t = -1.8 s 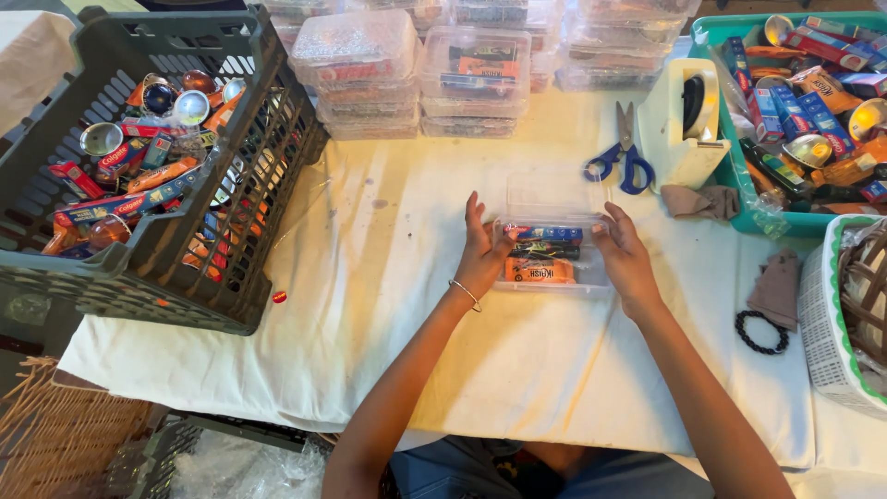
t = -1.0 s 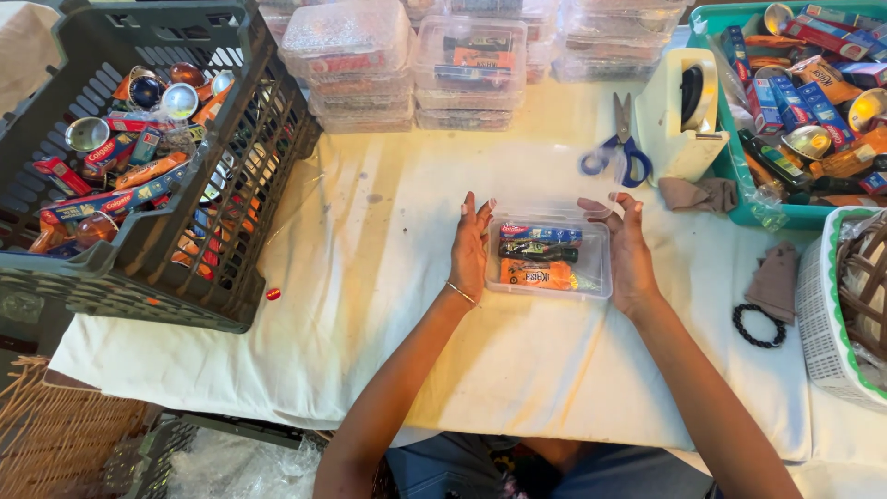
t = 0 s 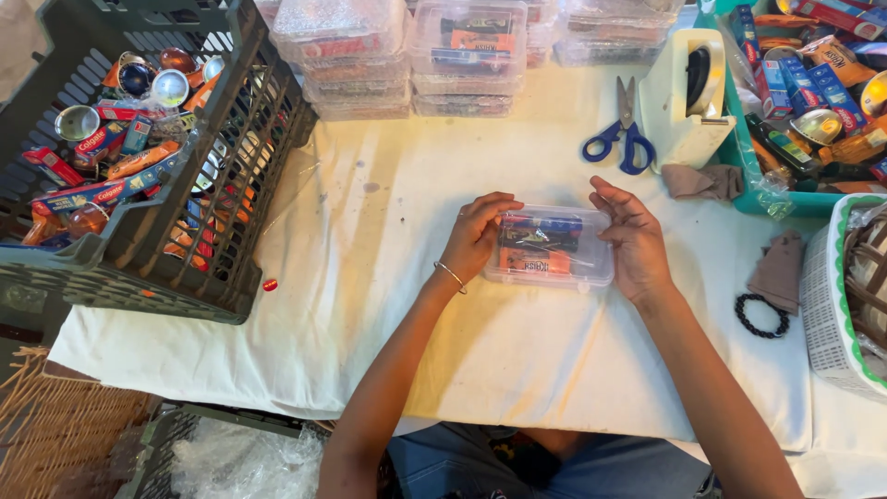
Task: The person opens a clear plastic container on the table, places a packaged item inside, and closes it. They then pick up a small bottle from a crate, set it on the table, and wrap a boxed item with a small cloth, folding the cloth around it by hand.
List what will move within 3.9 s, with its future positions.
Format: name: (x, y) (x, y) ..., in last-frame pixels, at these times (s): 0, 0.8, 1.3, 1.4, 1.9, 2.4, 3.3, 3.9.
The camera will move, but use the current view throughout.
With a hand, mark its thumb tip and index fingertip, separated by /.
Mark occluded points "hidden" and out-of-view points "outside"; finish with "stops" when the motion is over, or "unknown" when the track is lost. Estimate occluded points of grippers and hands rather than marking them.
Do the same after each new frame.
clear plastic container with toiletries: (549, 245) (548, 246) (546, 246) (542, 244) (529, 234) (526, 234) (533, 1) (445, 26)
left hand: (497, 223)/(515, 204) (509, 299)/(528, 216) (506, 290)/(527, 219) (501, 287)/(522, 215) (491, 280)/(507, 207) (490, 280)/(507, 207) (552, 291)/(550, 243) (553, 308)/(558, 263)
right hand: (602, 240)/(597, 191) (597, 239)/(591, 203) (598, 238)/(587, 204) (582, 239)/(571, 206) (550, 291)/(548, 219) (544, 286)/(548, 221) (547, 67)/(575, 0) (493, 142)/(509, 79)

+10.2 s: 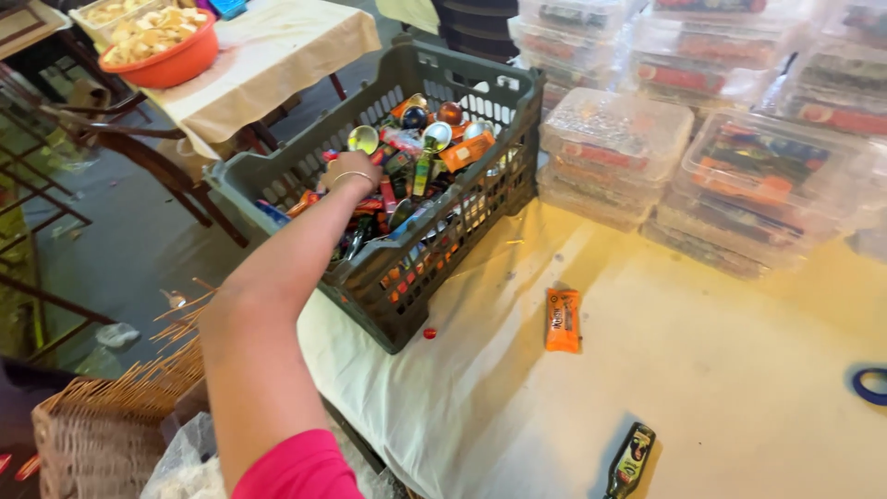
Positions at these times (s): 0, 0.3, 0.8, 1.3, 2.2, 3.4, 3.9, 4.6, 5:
small dark green bottle: (631, 460) (631, 460) (631, 460) (631, 460) (631, 460) (628, 310) (688, 435) (721, 444) (711, 433)
small brown cloth: hidden hidden hidden hidden outside outside (777, 455) (801, 449) (782, 456)
red toothpaste box: (346, 161) (389, 117) (540, 381) (493, 307) stops
left hand: (386, 173)/(364, 163) (382, 107)/(372, 114) (403, 102)/(412, 120) (393, 149)/(380, 146) (424, 112)/(423, 118) (613, 352)/(641, 332) (684, 456)/(716, 422) (703, 461)/(720, 414) (706, 462)/(725, 417)

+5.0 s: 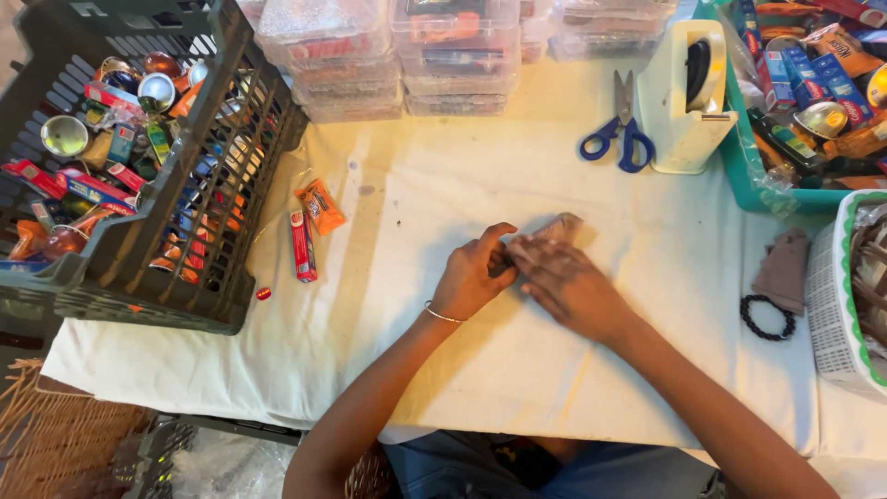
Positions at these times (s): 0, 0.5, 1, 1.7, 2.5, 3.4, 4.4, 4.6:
small dark green bottle: (516, 248) (520, 240) (514, 250) (515, 248) (538, 245) (524, 260) (537, 248) (518, 262)
small brown cloth: (553, 233) (553, 232) (552, 230) (557, 232) (571, 225) (561, 242) (570, 228) (554, 240)
left hand: (518, 270)/(513, 229) (514, 255)/(513, 227) (520, 267)/(507, 207) (518, 258)/(513, 222) (525, 268)/(519, 219) (527, 277)/(527, 225) (525, 272)/(519, 222) (519, 277)/(519, 219)
right hand: (529, 289)/(518, 251) (531, 288)/(525, 245) (555, 291)/(520, 251) (536, 289)/(528, 244) (567, 255)/(569, 218) (540, 300)/(535, 261) (561, 267)/(562, 226) (527, 306)/(521, 261)

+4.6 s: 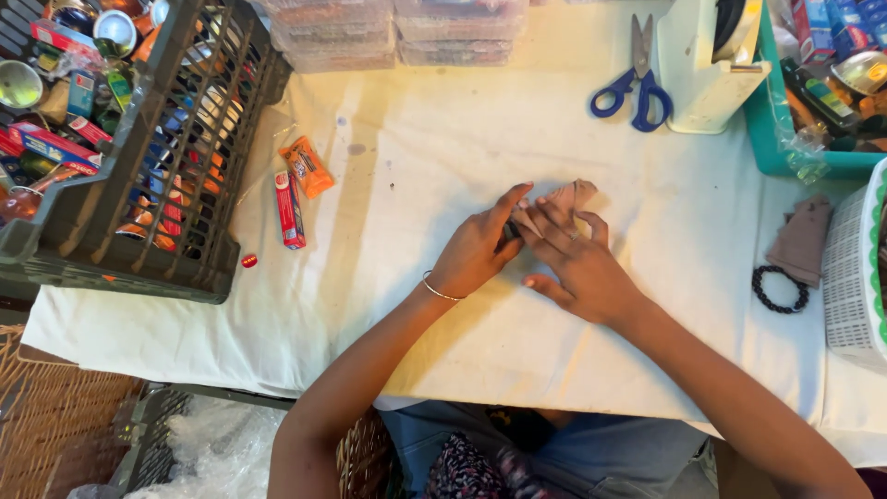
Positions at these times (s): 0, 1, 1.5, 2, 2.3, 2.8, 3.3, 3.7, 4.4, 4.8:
small dark green bottle: (523, 229) (542, 207) (544, 206) (539, 209) (536, 212) (543, 202) stops
small brown cloth: (561, 204) (576, 183) (580, 181) (574, 183) (567, 192) (599, 200) (605, 204) (563, 216) (562, 217) (559, 226)
left hand: (522, 243)/(525, 181) (523, 238)/(525, 182) (524, 239)/(525, 182) (526, 237)/(527, 192) (525, 235)/(524, 206) (527, 235)/(524, 208) (526, 240)/(532, 211) (526, 241)/(529, 211) (540, 254)/(534, 224) (539, 252)/(530, 233)
right hand: (530, 276)/(524, 226) (566, 231)/(568, 189) (571, 228)/(573, 178) (563, 235)/(562, 186) (550, 251)/(549, 194) (600, 199)/(602, 165) (616, 208)/(598, 192) (553, 223)/(548, 208) (559, 219)/(557, 205) (553, 234)/(553, 215)

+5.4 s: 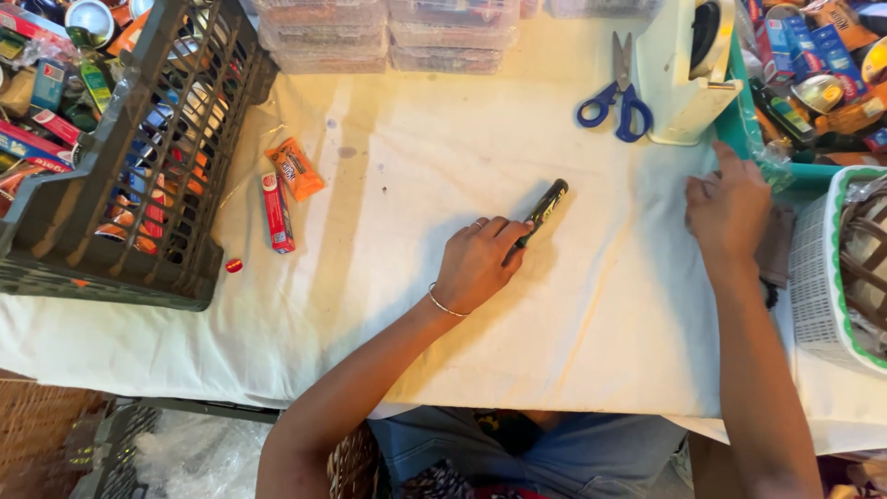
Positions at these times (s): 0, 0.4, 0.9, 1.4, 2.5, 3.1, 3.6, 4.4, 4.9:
small dark green bottle: (543, 211) (530, 211) (537, 213) (553, 228) (540, 216) (532, 213) stops
small brown cloth: (710, 190) (570, 222) (540, 234) (531, 205) (513, 213) (573, 183) (564, 193) (580, 203) (531, 212)
left hand: (523, 250)/(526, 227) (522, 254)/(515, 236) (519, 255)/(514, 232) (518, 255)/(520, 231) (519, 247)/(507, 219) (519, 244)/(505, 225) (515, 244)/(504, 224) (515, 250)/(505, 229) (510, 251)/(505, 231)
right hand: (686, 179)/(702, 155) (552, 244)/(532, 220) (545, 247)/(538, 235) (556, 235)/(544, 208) (539, 246)/(521, 230) (569, 215)/(565, 204) (565, 215)/(555, 184) (585, 218)/(570, 187) (533, 253)/(519, 226)

